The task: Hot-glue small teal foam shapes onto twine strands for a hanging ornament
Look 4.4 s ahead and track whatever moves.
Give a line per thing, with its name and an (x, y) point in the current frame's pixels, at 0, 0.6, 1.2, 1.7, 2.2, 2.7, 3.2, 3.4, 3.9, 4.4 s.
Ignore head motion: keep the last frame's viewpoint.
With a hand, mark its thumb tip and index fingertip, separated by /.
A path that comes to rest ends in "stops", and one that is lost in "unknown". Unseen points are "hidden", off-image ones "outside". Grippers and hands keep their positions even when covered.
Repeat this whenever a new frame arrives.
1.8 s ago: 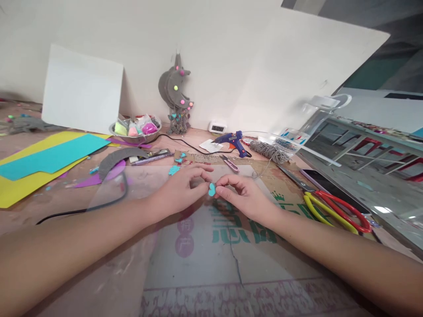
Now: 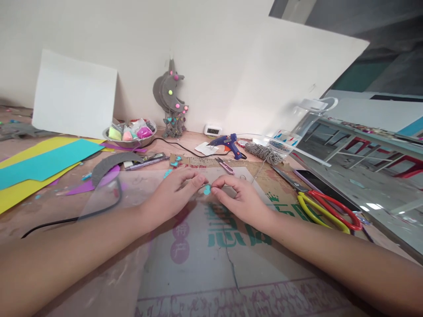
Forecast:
left hand: (205, 175)/(206, 189) (205, 191)/(203, 197) (206, 196)/(204, 202) (205, 190)/(203, 197) (206, 189)/(203, 196) (208, 189)/(203, 197) (209, 185)/(200, 196) (207, 186)/(206, 187) (206, 184)/(204, 192) (207, 180)/(205, 191)
right hand: (214, 189)/(213, 193) (218, 183)/(214, 184) (215, 188)/(213, 192) (225, 171)/(223, 186) (220, 179)/(218, 187) (214, 185)/(213, 190) (215, 184)/(214, 188) (215, 185)/(214, 188) stops

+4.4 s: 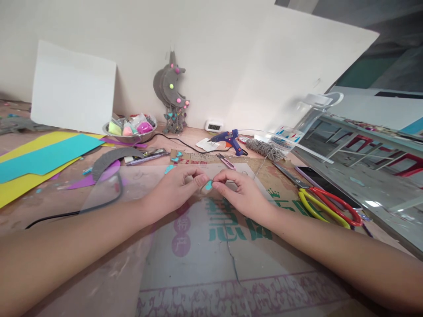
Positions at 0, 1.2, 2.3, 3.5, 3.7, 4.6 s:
small teal foam shape on twine: (208, 186) (213, 183) (210, 181) (212, 176) (209, 174) (208, 178)
small pink metal thread snips: (225, 161) (225, 161) (225, 161) (225, 161) (225, 161) (240, 149)
right hand: (215, 183)/(215, 187) (217, 178)/(218, 185) (215, 180)/(214, 187) (217, 178)/(216, 184) (223, 170)/(220, 176) (249, 151)/(234, 145)

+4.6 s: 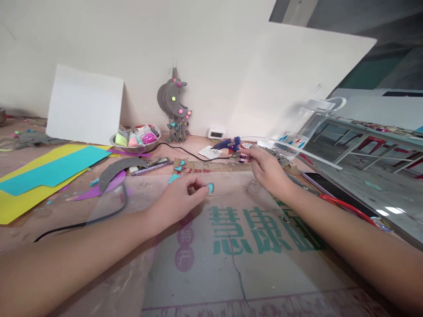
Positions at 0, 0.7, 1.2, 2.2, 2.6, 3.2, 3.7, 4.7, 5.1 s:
small teal foam shape on twine: (210, 188) (209, 188) (208, 187) (210, 190) (210, 191) (210, 191) (210, 191) (209, 187) (206, 179)
small pink metal thread snips: (242, 157) (223, 196) (210, 212) (221, 186) (220, 185) (221, 185) (221, 186) (230, 165) (207, 166)
left hand: (209, 188)/(202, 196) (207, 190)/(202, 196) (207, 188)/(202, 194) (206, 191)/(202, 198) (207, 192)/(203, 198) (207, 191)/(203, 197) (208, 191)/(203, 198) (209, 186)/(204, 194) (204, 177)/(203, 184)
right hand: (251, 159)/(236, 153) (233, 185)/(229, 190) (219, 222)/(218, 207) (227, 191)/(218, 180) (226, 191)/(217, 180) (226, 189)/(219, 179) (227, 190)/(218, 180) (234, 172)/(225, 159) (216, 164)/(211, 173)

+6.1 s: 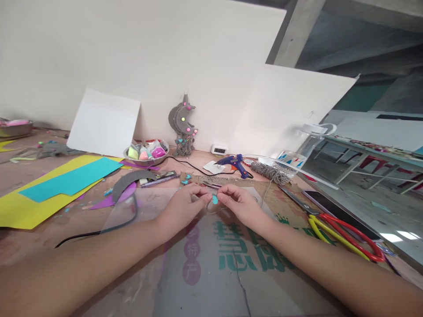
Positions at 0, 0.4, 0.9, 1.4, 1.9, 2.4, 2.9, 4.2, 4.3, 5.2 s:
small pink metal thread snips: (211, 185) (211, 185) (211, 185) (211, 185) (211, 185) (211, 185) (222, 185) (220, 197) stops
right hand: (218, 194)/(218, 199) (218, 193)/(218, 199) (214, 200)/(217, 207) (213, 203)/(215, 209) (217, 196)/(218, 205) (223, 192)/(216, 181) (234, 187)/(220, 179) (223, 199)/(215, 191) (224, 198)/(216, 191) (246, 171)/(247, 164)

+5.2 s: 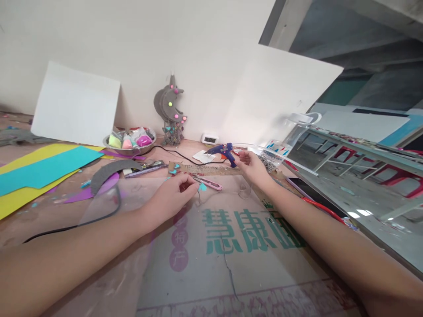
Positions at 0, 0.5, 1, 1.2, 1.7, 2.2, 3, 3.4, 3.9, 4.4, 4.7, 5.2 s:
blue hot glue gun: (223, 151) (224, 152) (240, 150) (244, 174) (235, 191) stops
left hand: (199, 185)/(197, 193) (202, 185)/(198, 194) (198, 180)/(195, 188) stops
right hand: (236, 160)/(237, 153) (221, 158)/(224, 157) (234, 155)/(231, 161) (235, 178)/(234, 183) (227, 198)/(232, 199) stops

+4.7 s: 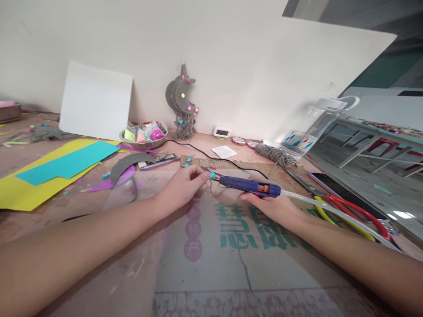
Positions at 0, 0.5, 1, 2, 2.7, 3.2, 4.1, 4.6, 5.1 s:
blue hot glue gun: (251, 186) (250, 185) (250, 185) (238, 143) stops
left hand: (212, 172)/(204, 182) (211, 172)/(204, 181) (211, 173)/(203, 182) (210, 170)/(203, 179) (211, 170)/(205, 179) (210, 169)/(204, 178) (212, 176)/(208, 184) (213, 178)/(210, 186) (215, 179)/(215, 184)
right hand: (240, 192)/(246, 194) (240, 191)/(246, 194) (240, 191)/(245, 192) (234, 148)/(238, 150) (243, 152)/(244, 147) (226, 171)/(235, 175) (224, 176)/(223, 180) (222, 178)/(217, 176) (223, 176)/(221, 184)

